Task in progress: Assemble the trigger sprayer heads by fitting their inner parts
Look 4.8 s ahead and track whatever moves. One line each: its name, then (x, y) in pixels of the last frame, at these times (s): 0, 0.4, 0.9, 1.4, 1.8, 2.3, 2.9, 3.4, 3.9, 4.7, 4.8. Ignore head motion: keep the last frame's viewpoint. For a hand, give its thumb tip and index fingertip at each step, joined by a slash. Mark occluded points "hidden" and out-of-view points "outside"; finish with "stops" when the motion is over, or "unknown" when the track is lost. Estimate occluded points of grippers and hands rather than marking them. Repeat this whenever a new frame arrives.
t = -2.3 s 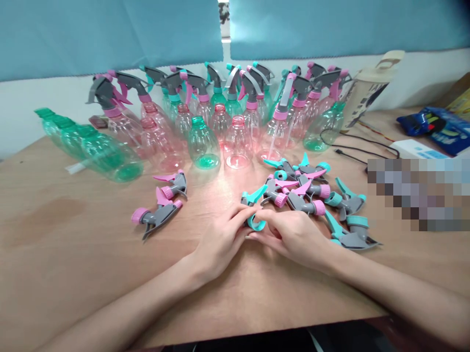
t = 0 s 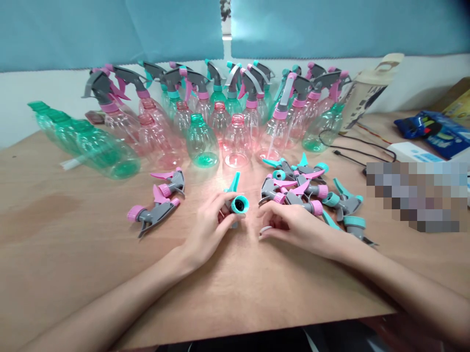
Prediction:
teal and grey trigger sprayer head: (236, 201) (242, 208) (255, 222) (256, 223) (255, 223) (255, 222) (257, 224) (254, 220) (252, 219) (207, 188) (200, 190)
white ring gasket: (264, 230) (272, 218) (264, 226) (262, 228) (261, 229) (262, 229) (262, 230) (260, 225) (257, 227) hidden hidden
left hand: (239, 214)/(242, 204) (245, 221)/(249, 210) (255, 237)/(268, 223) (256, 238)/(268, 223) (254, 238)/(268, 223) (255, 237)/(267, 224) (254, 238)/(269, 226) (253, 233)/(268, 220) (252, 233)/(264, 218) (201, 199)/(208, 183) (190, 199)/(198, 183)
right hand: (263, 233)/(257, 224) (268, 215)/(271, 219) (262, 227)/(270, 218) (271, 223)/(277, 213) (275, 234)/(268, 220) (274, 235)/(264, 217) (273, 234)/(259, 217) (266, 226)/(259, 217) (263, 227)/(251, 209) (262, 227)/(263, 210) (262, 228)/(262, 211)

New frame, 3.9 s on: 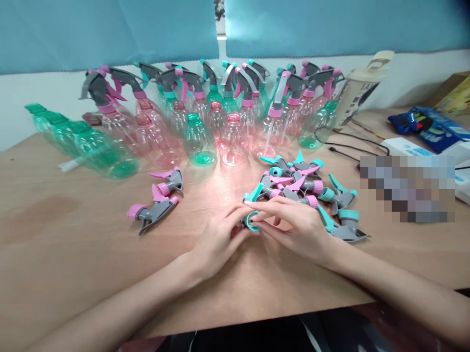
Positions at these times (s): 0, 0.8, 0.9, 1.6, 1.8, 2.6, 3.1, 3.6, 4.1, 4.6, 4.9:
teal and grey trigger sprayer head: (250, 215) (202, 188) (194, 190) (180, 218) stops
teal and grey trigger sprayer head: (346, 228) (346, 228) (346, 228) (346, 228) (346, 228) (351, 231) (319, 275) (245, 218) (252, 201) (262, 210) (262, 211)
left hand: (250, 228)/(260, 213) (199, 196)/(205, 181) (188, 196)/(196, 181) (227, 201)/(231, 195) (266, 184)/(268, 180) (353, 259)/(347, 231) (311, 296)/(319, 266) (245, 230)/(248, 211) (250, 209)/(255, 187) (270, 231)/(266, 196) (275, 238)/(268, 201)
right hand: (260, 221)/(247, 204) (259, 221)/(259, 205) (258, 222)/(258, 206) (266, 211)/(265, 201) (292, 175)/(294, 164) (312, 152)/(317, 144) (276, 198)/(275, 178) (274, 200)/(280, 195) (269, 203)/(266, 180) (264, 215)/(259, 198) (261, 219)/(262, 205)

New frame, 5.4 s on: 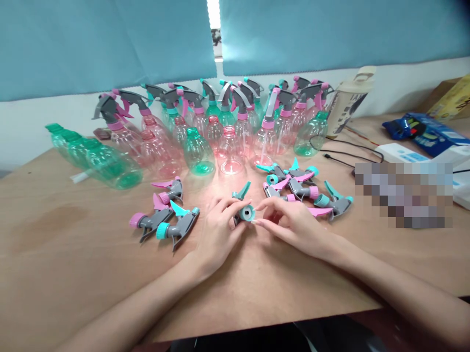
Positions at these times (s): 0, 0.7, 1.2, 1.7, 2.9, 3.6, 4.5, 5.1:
teal and grey trigger sprayer head: (244, 209) (242, 210) (246, 213) (248, 220) (248, 213) (253, 219) (254, 219) (251, 215)
white ring gasket: (248, 213) (248, 213) (253, 218) (258, 223) (263, 212) (264, 223) (262, 225) (260, 221)
left hand: (245, 219)/(253, 206) (245, 222)/(253, 208) (253, 224)/(259, 212) (252, 231)/(262, 218) (248, 225)/(260, 210) (253, 235)/(266, 219) (254, 236)/(268, 217) (256, 230)/(265, 204)
right hand: (258, 224)/(253, 212) (253, 225)/(247, 212) (255, 227)/(255, 216) (260, 220)/(263, 225) (263, 218)/(260, 198) (260, 216)/(264, 224) (271, 215)/(262, 206) (271, 229)/(261, 201)

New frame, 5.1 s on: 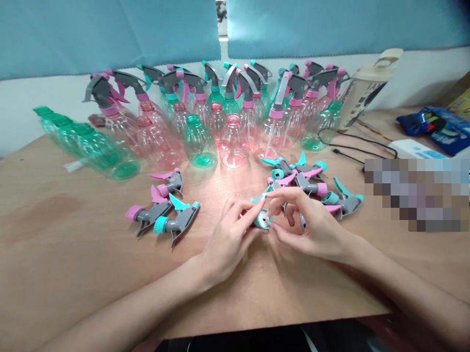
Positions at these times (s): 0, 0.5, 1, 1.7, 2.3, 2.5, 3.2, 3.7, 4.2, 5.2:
teal and grey trigger sprayer head: (261, 216) (260, 216) (260, 218) (259, 217) (257, 216) (256, 215) (252, 213) (250, 205) (219, 202) (193, 187)
white ring gasket: (264, 219) (263, 219) (263, 221) (266, 221) (265, 221) (263, 219) (259, 215) (255, 212) (214, 209) hidden
left hand: (260, 228)/(270, 201) (260, 227)/(269, 198) (264, 228)/(274, 203) (259, 226)/(273, 208) (256, 226)/(274, 209) (257, 227)/(271, 210) (257, 222)/(267, 209) (257, 223)/(251, 190) (186, 287)/(176, 251) (259, 251)/(266, 241)
right hand: (275, 227)/(267, 198) (275, 222)/(272, 182) (271, 225)/(272, 176) (271, 222)/(264, 200) (271, 221)/(261, 213) (266, 221)/(264, 212) (265, 218)/(267, 221) (256, 242)/(253, 203) (208, 221)/(205, 203) (327, 237)/(319, 213)

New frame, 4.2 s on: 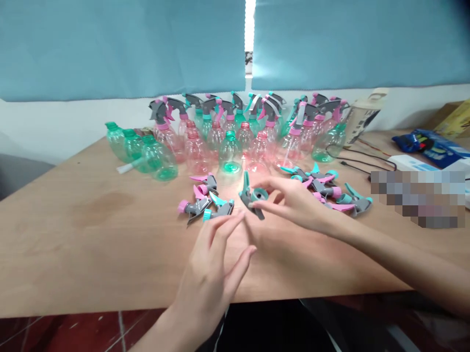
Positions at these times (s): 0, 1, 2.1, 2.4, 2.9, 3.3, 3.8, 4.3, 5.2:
teal and grey trigger sprayer head: (251, 198) (226, 186) stops
pink and grey trigger sprayer head: (345, 211) (345, 211) (343, 211) (280, 197) (271, 194) (276, 199) (279, 198) (284, 204) (265, 190)
white ring gasket: hidden hidden (350, 216) (284, 199) (275, 195) (281, 200) (284, 199) (290, 206) (295, 201)
left hand: (247, 248)/(246, 216) (293, 233)/(297, 226) (346, 225)/(354, 208) (289, 204)/(283, 196) (279, 202)/(278, 195) (282, 206)/(283, 199) (283, 208)/(286, 195) (292, 214)/(293, 205) (273, 200)/(271, 190)
right hand: (255, 204)/(251, 191) (349, 219)/(339, 204) (360, 209)/(356, 195) (315, 180)/(315, 180) (291, 219)/(282, 197) (289, 221)/(280, 197) (291, 216)/(284, 198) (294, 210)/(290, 207) (306, 200)/(300, 207)

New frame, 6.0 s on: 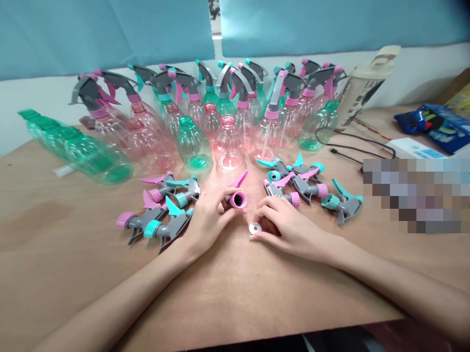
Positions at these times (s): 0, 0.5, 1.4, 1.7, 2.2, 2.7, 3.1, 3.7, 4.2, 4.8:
pink and grey trigger sprayer head: (234, 197) (237, 199) (258, 222) (257, 221) (257, 222) (256, 220) (255, 218) (255, 220) stops
left hand: (240, 208)/(241, 198) (243, 211)/(243, 200) (264, 234)/(266, 218) (262, 236)/(265, 217) (263, 236)/(265, 220) (265, 234)/(265, 220) (265, 232)/(265, 215) (265, 231)/(265, 216) (269, 235)/(266, 219) (269, 234)/(266, 220)
right hand: (253, 237)/(256, 228) (262, 224)/(255, 227) (265, 220)/(274, 211) (275, 224)/(281, 216) (274, 232)/(273, 220) (269, 230)/(268, 217) (269, 226)/(277, 217) (269, 225)/(279, 213) (269, 228)/(276, 227) (269, 229)/(267, 216)

